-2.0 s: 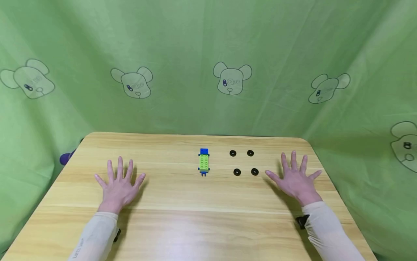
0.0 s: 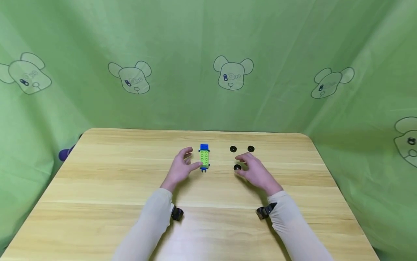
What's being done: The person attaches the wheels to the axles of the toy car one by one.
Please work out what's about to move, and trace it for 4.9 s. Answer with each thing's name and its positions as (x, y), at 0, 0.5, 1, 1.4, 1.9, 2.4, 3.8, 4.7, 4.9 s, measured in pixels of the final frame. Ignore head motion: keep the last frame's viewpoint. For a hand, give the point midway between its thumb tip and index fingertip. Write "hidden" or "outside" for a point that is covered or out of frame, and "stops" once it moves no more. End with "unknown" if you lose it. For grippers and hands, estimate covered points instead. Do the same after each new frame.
black toy wheel: (237, 167) (237, 167) (238, 167) (238, 167) (237, 167) (237, 166) (235, 162) (224, 159) (223, 159)
left hand: (207, 155) (215, 151) (217, 153) (218, 152) (217, 152) (215, 151) (212, 147) (213, 151) (214, 152)
right hand: (245, 163) (244, 165) (244, 166) (245, 166) (246, 167) (245, 166) (243, 162) (233, 159) (232, 160)

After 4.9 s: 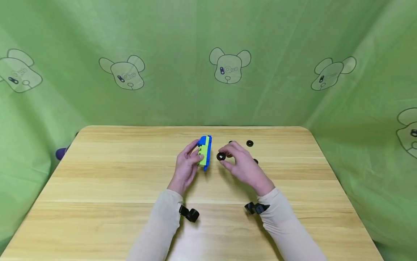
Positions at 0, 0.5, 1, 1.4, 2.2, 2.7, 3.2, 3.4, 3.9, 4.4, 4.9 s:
black toy wheel: (221, 156) (215, 158) (212, 159) stops
right hand: (229, 156) (224, 158) (220, 160) (220, 161) (219, 159) stops

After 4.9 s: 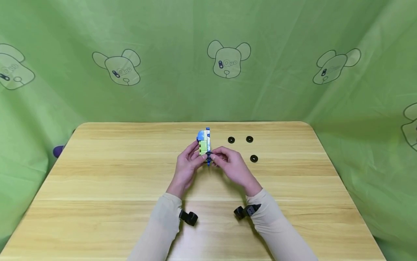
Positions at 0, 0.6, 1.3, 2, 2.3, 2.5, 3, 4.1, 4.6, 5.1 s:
green and blue toy car: (205, 145) (205, 145) (205, 146) (204, 147) (204, 149) (203, 149) (200, 155) (197, 158) (198, 158) (201, 159)
black toy wheel: (208, 156) (209, 156) (209, 157) (208, 158) (208, 159) (207, 160) (205, 166) (202, 168) (202, 168) (205, 170)
right hand: (221, 155) (221, 155) (220, 156) (220, 157) (220, 158) (219, 159) (219, 165) (262, 156) stops

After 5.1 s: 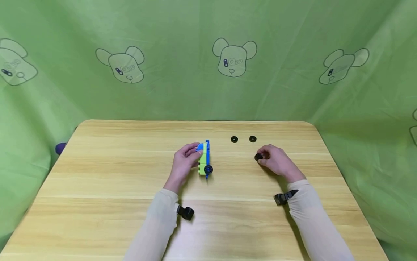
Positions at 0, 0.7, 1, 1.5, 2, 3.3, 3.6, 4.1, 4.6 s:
black toy wheel: (259, 157) (257, 153) (252, 151) (242, 151) (232, 150) (215, 151) stops
left hand: (212, 147) (213, 148) (214, 148) (215, 148) (215, 149) (218, 150) stops
right hand: (267, 156) (266, 153) (262, 152) (252, 152) (241, 150) (224, 151) stops

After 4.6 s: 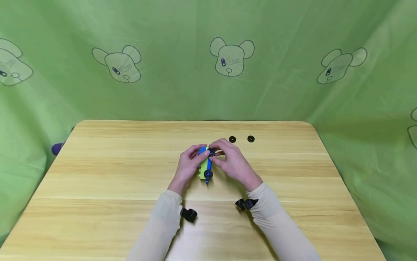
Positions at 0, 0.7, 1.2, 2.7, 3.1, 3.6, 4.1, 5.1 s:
black toy wheel: (208, 174) (210, 172) (210, 173) (209, 175) (209, 175) (210, 175) (212, 169) (212, 152)
black toy wheel: (211, 152) (210, 149) (210, 150) (209, 152) (209, 152) (210, 152) (208, 148) (200, 145)
left hand: (218, 148) (216, 147) (216, 147) (216, 148) (216, 149) (216, 150) (212, 150) (207, 150)

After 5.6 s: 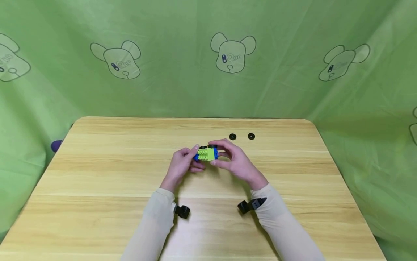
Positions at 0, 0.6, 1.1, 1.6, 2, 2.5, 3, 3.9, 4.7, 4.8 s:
black toy wheel: (203, 147) hidden hidden hidden (212, 164) (211, 164) (210, 165) stops
right hand: (221, 152) (222, 145) (222, 143) (222, 144) (222, 144) (222, 145) (225, 142) (241, 135) stops

